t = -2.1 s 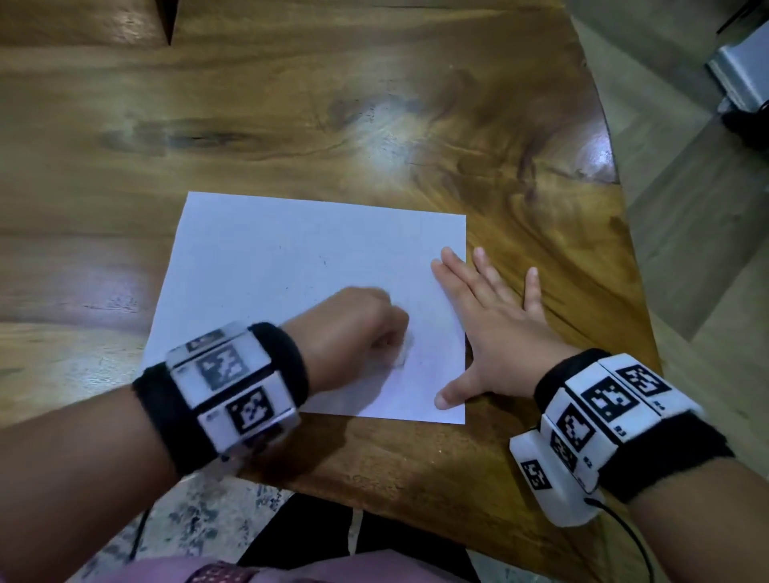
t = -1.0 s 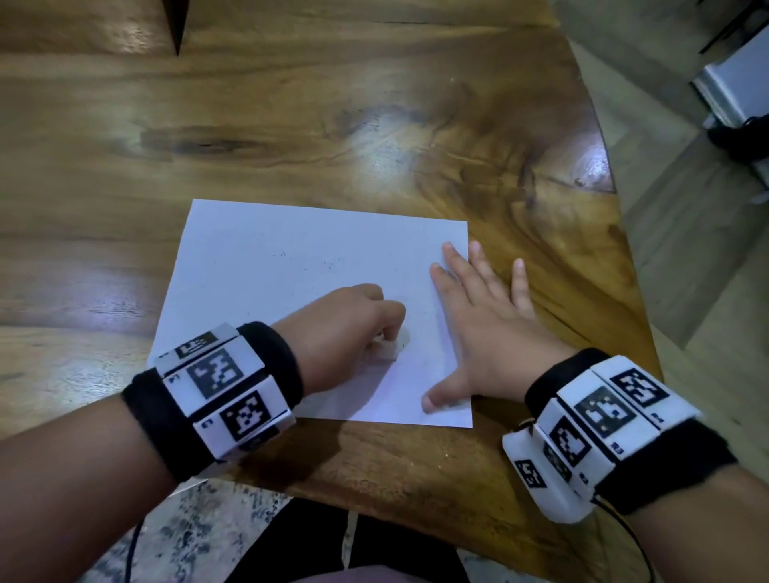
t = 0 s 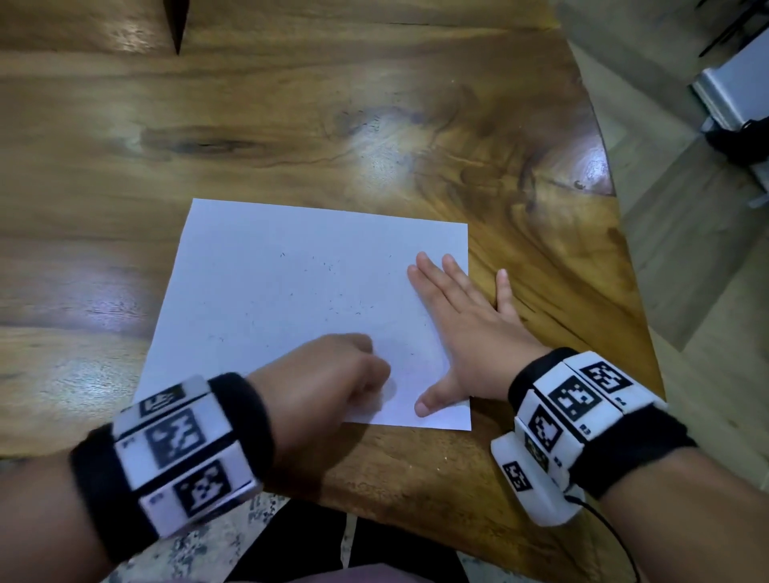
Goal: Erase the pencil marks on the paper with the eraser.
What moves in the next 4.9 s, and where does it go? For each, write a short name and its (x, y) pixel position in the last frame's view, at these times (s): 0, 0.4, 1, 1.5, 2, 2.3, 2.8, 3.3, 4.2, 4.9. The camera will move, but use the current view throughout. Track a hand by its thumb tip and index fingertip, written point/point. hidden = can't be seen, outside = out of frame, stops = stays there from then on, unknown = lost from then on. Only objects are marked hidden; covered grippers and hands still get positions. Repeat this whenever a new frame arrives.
small white eraser: (371, 400) (369, 382) (381, 365) (406, 314) (370, 368) (385, 302) (348, 374) (357, 360) (363, 306) (327, 364)
left hand: (371, 402)/(355, 406) (355, 375)/(353, 367) (388, 358)/(384, 360) (407, 309)/(408, 309) (360, 359)/(358, 367) (388, 297)/(384, 297) (344, 366)/(342, 371) (351, 352)/(351, 361) (360, 297)/(357, 298) (324, 349)/(319, 360)
right hand: (410, 418)/(411, 265) (410, 418)/(411, 265) (409, 418)/(410, 265) (409, 418)/(410, 265) (409, 418)/(410, 266) (406, 420)/(409, 264) (382, 399)/(369, 252) stops

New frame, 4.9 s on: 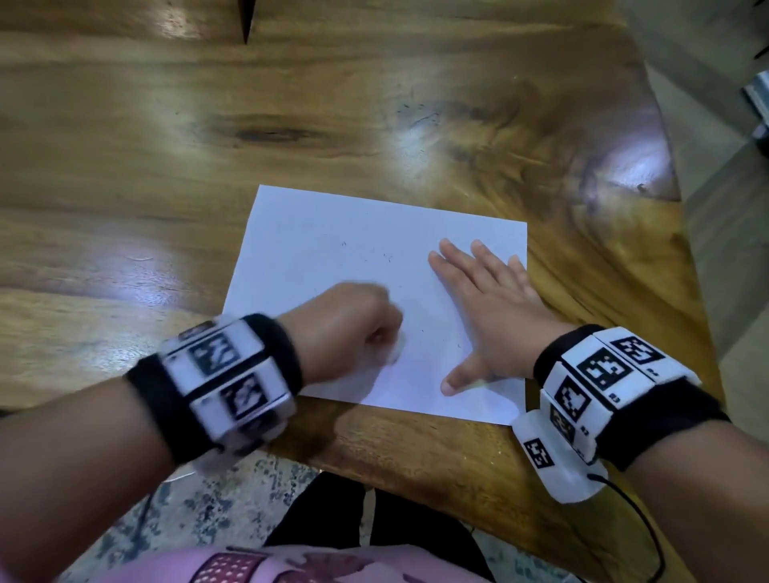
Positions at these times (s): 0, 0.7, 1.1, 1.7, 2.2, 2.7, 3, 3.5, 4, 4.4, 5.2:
small white eraser: (388, 352) (412, 386) (369, 373) (380, 312) (348, 358) (366, 312) (363, 308) (370, 308) (376, 322) (371, 324) (351, 299)
left hand: (385, 337)/(381, 348) (406, 375)/(396, 387) (361, 363)/(360, 367) (378, 309)/(378, 311) (334, 349)/(330, 362) (368, 305)/(363, 309) (361, 303)/(361, 304) (365, 300)/(366, 306) (376, 314)/(372, 319) (365, 316)/(362, 323) (354, 296)/(350, 290)
right hand: (436, 393)/(430, 248) (436, 396)/(431, 251) (436, 396)/(431, 250) (434, 395)/(430, 249) (413, 377)/(414, 246) (380, 390)/(378, 248) (381, 388)/(377, 246) (382, 390)/(377, 246) (380, 390)/(388, 239) (380, 390)/(386, 241) (366, 392)/(368, 248)

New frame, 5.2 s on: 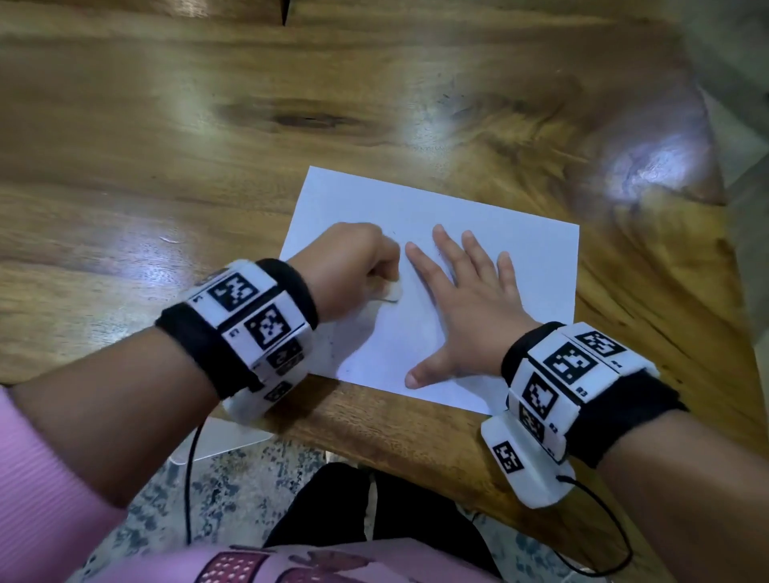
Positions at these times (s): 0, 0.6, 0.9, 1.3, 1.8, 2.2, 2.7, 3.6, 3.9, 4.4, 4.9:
small white eraser: (389, 291) (372, 342) (411, 300) (414, 311) (416, 342) (414, 347) (383, 360) (356, 331) (387, 296) (387, 316) (378, 346)
left hand: (393, 288)/(388, 282) (379, 342)/(364, 338) (409, 293)/(411, 293) (408, 299)/(415, 314) (408, 329)/(407, 336) (404, 334)/(400, 346) (378, 357)/(371, 363) (345, 323)/(346, 328) (382, 289)/(382, 290) (381, 306)/(381, 307) (368, 337)/(370, 345)
right hand: (401, 386)/(408, 240) (401, 387)/(410, 240) (402, 388)/(410, 241) (402, 385)/(413, 235) (401, 387)/(429, 231) stops

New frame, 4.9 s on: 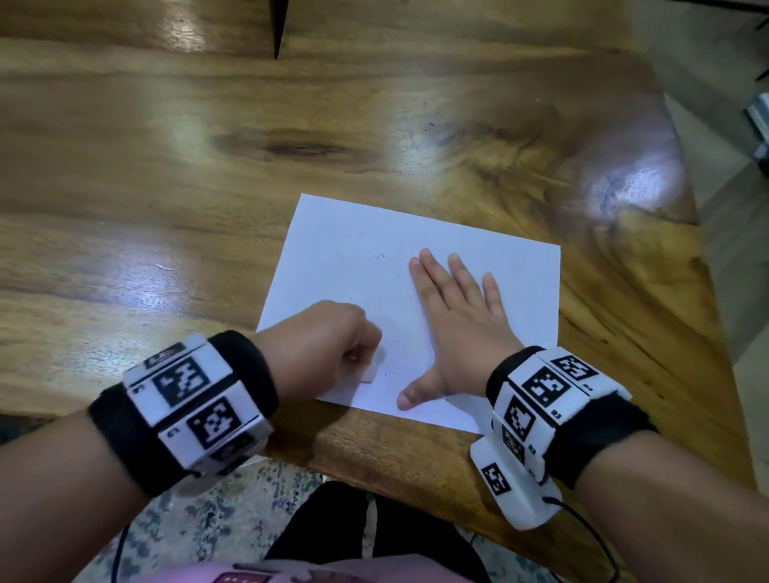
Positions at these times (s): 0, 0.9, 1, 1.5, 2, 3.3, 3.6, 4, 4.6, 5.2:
small white eraser: (369, 368) (357, 306) (355, 313) (318, 243) (321, 253) (299, 261) (307, 246) (315, 235) (329, 240) (332, 262)
left hand: (359, 359)/(361, 367) (341, 299)/(352, 306) (342, 306)/(346, 317) (317, 242)/(317, 230) (329, 246)/(334, 246) (302, 263)/(301, 259) (306, 244)/(306, 242) (317, 233)/(316, 231) (326, 235)/(329, 234) (333, 258)/(334, 255)
right hand: (392, 406)/(415, 255) (393, 406)/(415, 253) (393, 404)/(415, 251) (362, 302)/(374, 232) (359, 292)/(354, 206) (349, 299)/(341, 209) (349, 304)/(341, 210) (349, 303)/(341, 209) (346, 300)/(351, 206) (348, 298)/(349, 208)

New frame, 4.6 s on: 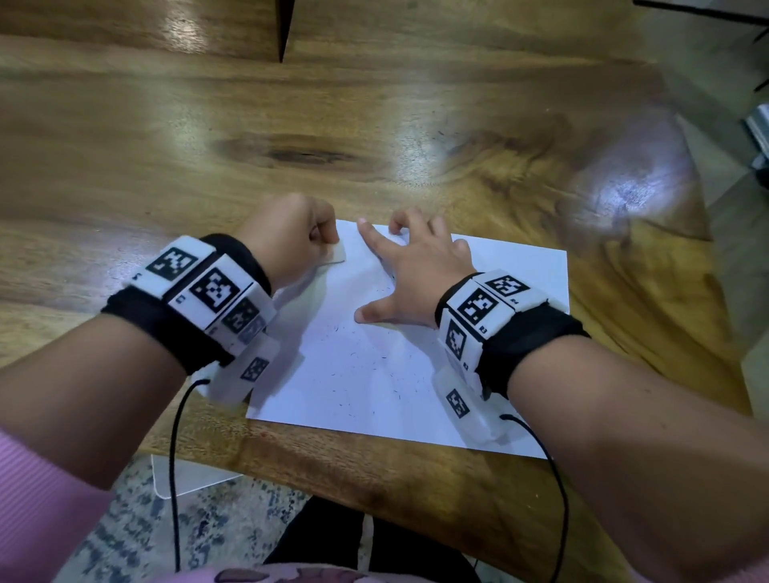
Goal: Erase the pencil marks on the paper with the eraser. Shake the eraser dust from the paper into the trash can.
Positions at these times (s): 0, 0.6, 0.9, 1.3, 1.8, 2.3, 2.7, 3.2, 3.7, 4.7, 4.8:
small white eraser: (334, 252) (338, 275) (342, 257) (335, 260) (328, 266) (322, 233) (356, 252) (358, 252) (351, 192) (364, 200) (364, 200)
white sheet of paper: (406, 335) (406, 335) (406, 335) (406, 335) (406, 335) (406, 335) (406, 335) (406, 335) (406, 335) (440, 384) (440, 385)
left hand: (332, 247)/(335, 246) (339, 271)/(340, 268) (344, 255)/(344, 252) (329, 256)/(331, 256) (328, 261)/(329, 260) (322, 228)/(326, 224) (356, 246)/(360, 242) (353, 242)/(361, 241) (349, 187)/(354, 180) (311, 386)/(279, 373) (313, 387)/(276, 365)
right hand: (351, 315)/(357, 217) (353, 313)/(355, 219) (355, 313)/(355, 221) (354, 313)/(356, 219) (355, 313)/(357, 219) (356, 313)/(357, 218) (354, 313)/(363, 217) (353, 313)/(371, 211) (353, 315)/(372, 215) (505, 336)/(568, 298) (505, 335)/(573, 288)

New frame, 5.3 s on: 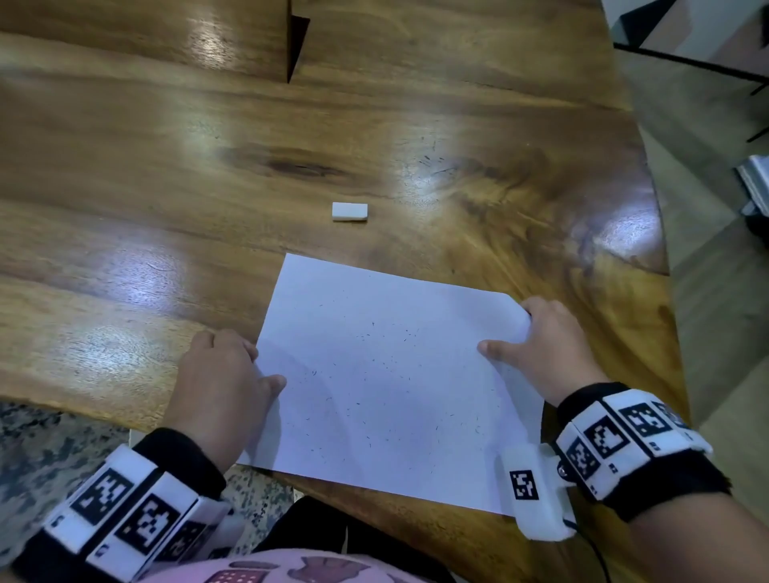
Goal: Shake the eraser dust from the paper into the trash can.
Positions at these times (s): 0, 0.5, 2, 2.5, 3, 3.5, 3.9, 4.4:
white sheet of paper: (394, 380) (398, 374) outside (33, 572) (103, 532) (88, 528) (92, 523) (100, 519)
left hand: (280, 376)/(249, 351) (292, 329)/(274, 331) outside outside outside (41, 577)/(43, 561) (53, 563)/(56, 547) (63, 562)/(67, 545)
right hand: (479, 339)/(509, 320) (510, 328)/(523, 323) (120, 408)/(49, 375) (127, 450)/(87, 443) (174, 436)/(151, 417) (106, 526)/(97, 491) (172, 460)/(183, 435) (134, 477)/(139, 446)

